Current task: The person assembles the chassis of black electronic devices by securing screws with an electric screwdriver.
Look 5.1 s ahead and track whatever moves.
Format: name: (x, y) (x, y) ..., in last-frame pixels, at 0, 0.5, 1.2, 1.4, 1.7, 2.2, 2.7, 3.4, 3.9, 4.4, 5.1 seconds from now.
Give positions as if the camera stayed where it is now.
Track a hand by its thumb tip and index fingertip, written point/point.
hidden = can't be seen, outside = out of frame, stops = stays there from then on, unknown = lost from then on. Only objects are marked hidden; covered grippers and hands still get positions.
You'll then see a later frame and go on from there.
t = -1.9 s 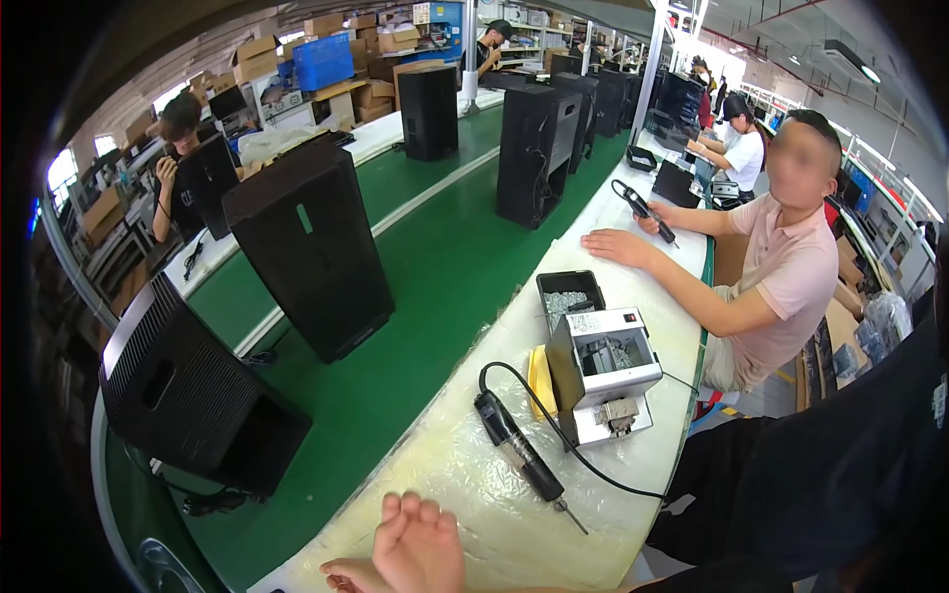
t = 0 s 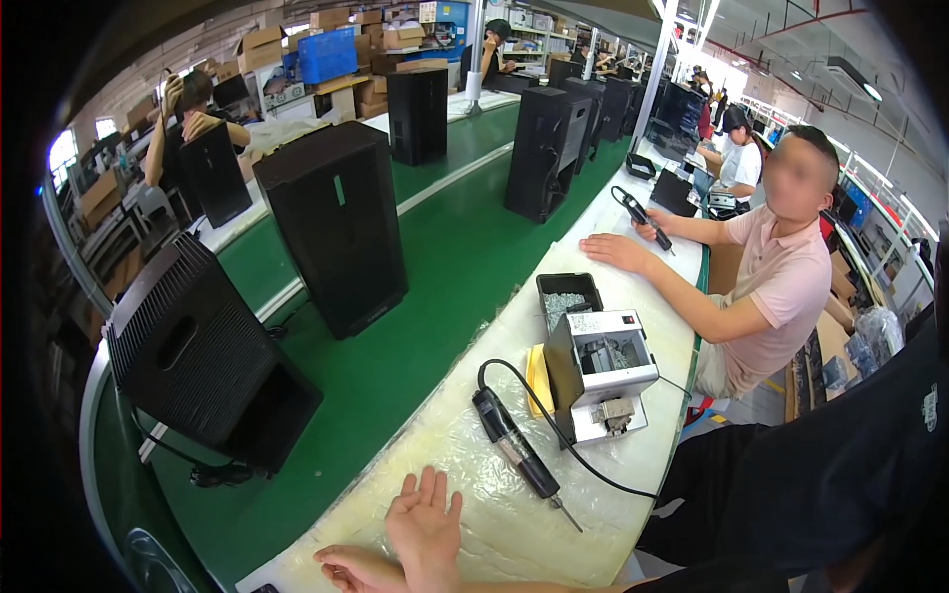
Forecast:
black electronic device chassis: (216, 173) (216, 173) (216, 173) (216, 173) (216, 173) (216, 173) (216, 173) (216, 173) (158, 335) (148, 356) (175, 481)
left hand: (412, 489)/(418, 468) (417, 491)/(424, 479) (411, 492)/(408, 486) (423, 485)/(423, 482) (418, 485)/(417, 481) (420, 485)/(417, 480) (419, 489)/(417, 480) (420, 490)/(417, 487) (146, 337)/(123, 304) (130, 394)/(100, 364) unknown
right hand: (441, 498)/(433, 476) (383, 509)/(371, 505) (341, 538)/(345, 551) (399, 501)/(390, 504) (435, 493)/(429, 480) (437, 492)/(435, 477) (383, 502)/(374, 498) (333, 551)/(327, 555) (344, 522)/(338, 525) stops

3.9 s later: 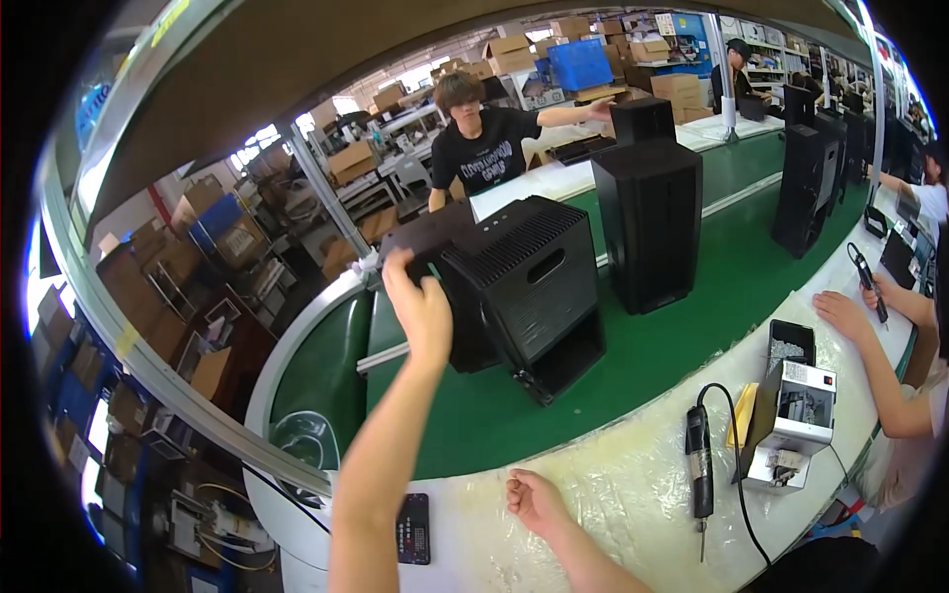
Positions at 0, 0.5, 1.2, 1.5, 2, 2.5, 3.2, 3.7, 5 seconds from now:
black electronic device chassis: (442, 282) (420, 294) (402, 388) (393, 484) outside outside outside outside outside
corded electric screwdriver: (700, 463) (700, 463) (700, 463) (700, 463) (700, 463) (695, 455) (861, 434) (835, 482) (618, 462)
left hand: (425, 280)/(408, 251) (384, 317)/(361, 287) (297, 393)/(323, 419) (256, 548)/(276, 529) (343, 567)/(372, 580) (431, 562)/(437, 560) (615, 557)/(595, 513) (628, 556)/(601, 516) (618, 558)/(590, 526)
right hand: (521, 475)/(514, 476) (517, 475)/(511, 473) (518, 471)/(512, 471) (548, 448)/(531, 444) (639, 546)/(620, 531) (685, 464)/(706, 449) (850, 427)/(888, 402) (846, 491)/(870, 419) (555, 515)/(664, 406)

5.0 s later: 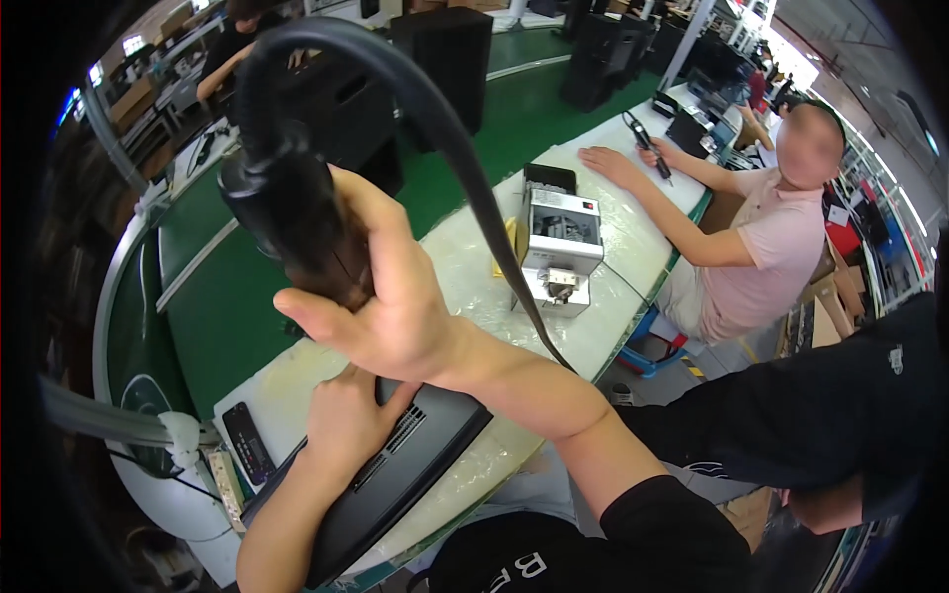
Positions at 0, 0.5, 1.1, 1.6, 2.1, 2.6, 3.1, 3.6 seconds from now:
black electronic device chassis: (383, 467) (380, 453) (376, 460) (371, 471) (374, 472) (364, 458) (334, 441) (446, 329)
corded electric screwdriver: (311, 230) (623, 227) (522, 320) (190, 404) (169, 416) (385, 226) (610, 222) (716, 51)
left hand: (418, 390)/(379, 365) (412, 383)/(378, 346) (327, 472)/(297, 451) (330, 468)/(303, 454) (327, 471)/(302, 459) (251, 470)/(256, 469) (145, 438)/(175, 449) (499, 222)/(432, 188)
right hand: (284, 308)/(334, 165) (598, 225)/(644, 206) (607, 329)/(568, 178) (194, 452)/(175, 349) (196, 475)/(158, 365) (310, 321)/(410, 159) (592, 218)/(632, 199) (723, 20)/(725, 9)

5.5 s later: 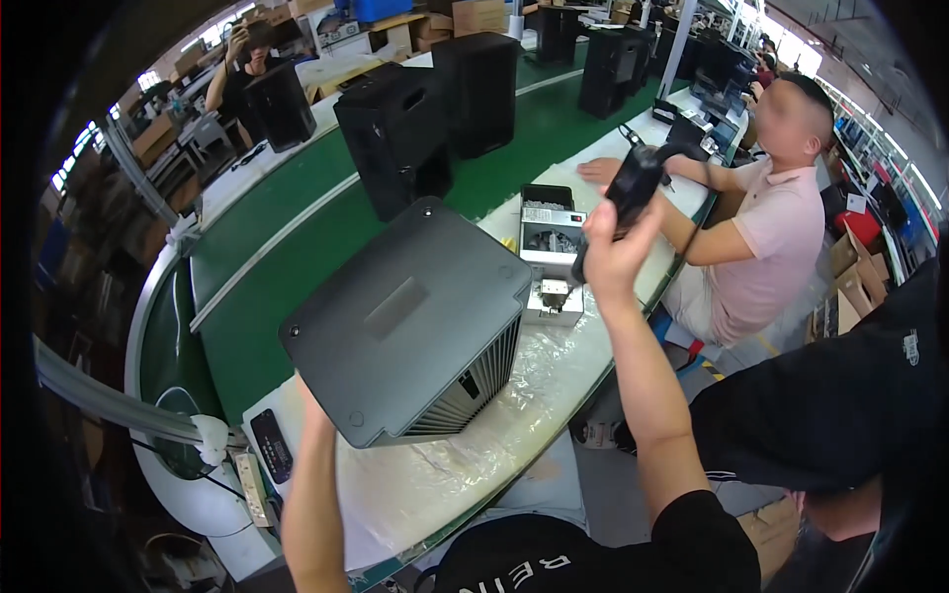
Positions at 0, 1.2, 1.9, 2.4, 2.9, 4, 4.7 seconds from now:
black electronic device chassis: (415, 326) (384, 425) (381, 428) (394, 422) (393, 413) (409, 408) (399, 402)
corded electric screwdriver: (620, 205) (281, 255) (256, 300) (225, 313) (606, 231) (222, 391) (218, 401)
left hand: (306, 320)/(327, 305) (368, 399)/(341, 389) (375, 401)/(343, 399) (359, 406)/(337, 405) (284, 486)/(298, 467) (344, 463)/(329, 442) (336, 465)/(323, 445)
right hand: (604, 202)/(637, 181) (264, 285)/(287, 210) (247, 345)/(255, 257) (231, 372)/(236, 269) (585, 234)/(627, 205) (220, 443)/(211, 363) (232, 453)/(208, 371)

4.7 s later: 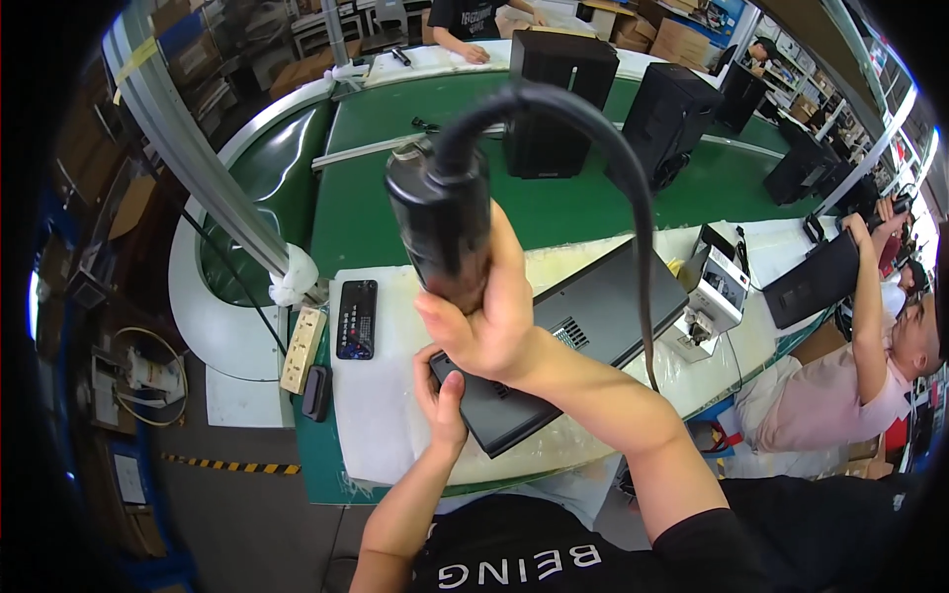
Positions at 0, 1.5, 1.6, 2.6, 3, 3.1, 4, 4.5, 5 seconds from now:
black electronic device chassis: (564, 344) (557, 365) (559, 364) (575, 337) (566, 353) (564, 359) (454, 244) (435, 148) (459, 125)
corded electric screwdriver: (449, 237) (602, 257) (574, 255) (380, 273) (769, 328) (759, 362) (643, 400) stops
left hand: (457, 373)/(444, 344) (455, 373)/(442, 343) (456, 373)/(443, 342) (457, 371)/(450, 344) (423, 366)/(448, 361) (419, 361)/(448, 364) (391, 275)/(413, 257) (425, 163)/(444, 147) (461, 83)/(464, 89)
right hand: (409, 308)/(467, 197) (587, 294)/(627, 180) (534, 294)/(585, 176) (395, 317)/(423, 212) (811, 343)/(796, 263) (786, 369)/(776, 307) (639, 392)/(612, 384) (639, 383)/(608, 389) (640, 378)/(606, 388)

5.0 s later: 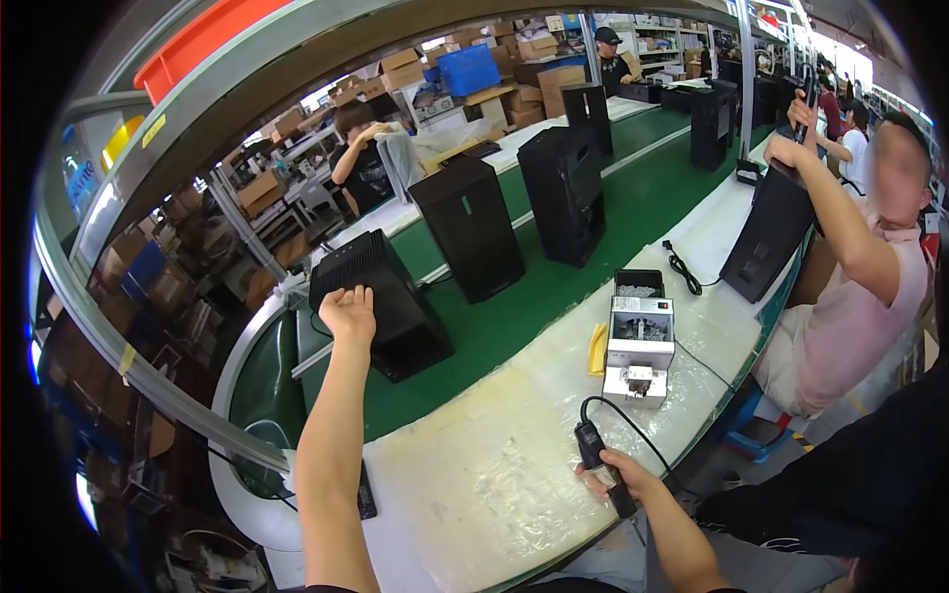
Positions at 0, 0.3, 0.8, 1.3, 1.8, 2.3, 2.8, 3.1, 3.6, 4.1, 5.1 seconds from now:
black electronic device chassis: (381, 304) (382, 304) (400, 289) stops
corded electric screwdriver: (605, 468) (605, 470) (594, 468) (554, 392) stops
left hand: (339, 291)/(344, 294) (352, 305)/(356, 299) (437, 426)/(439, 427) (439, 427)/(440, 429) (435, 428)/(437, 429) (414, 415)/(412, 417) (389, 413)/(387, 422) (390, 416)/(389, 427) (397, 413)/(391, 424) (385, 411)/(384, 422) (379, 418)/(374, 409)
right hand: (603, 452)/(579, 472) (603, 452)/(580, 473) (589, 451)/(580, 461) (542, 394)/(559, 368) (480, 431)/(483, 428) (472, 430)/(477, 433) (470, 429)/(475, 433) (470, 423)/(476, 427) (451, 418)/(455, 424) (449, 425)/(454, 429) (451, 429)/(454, 429)

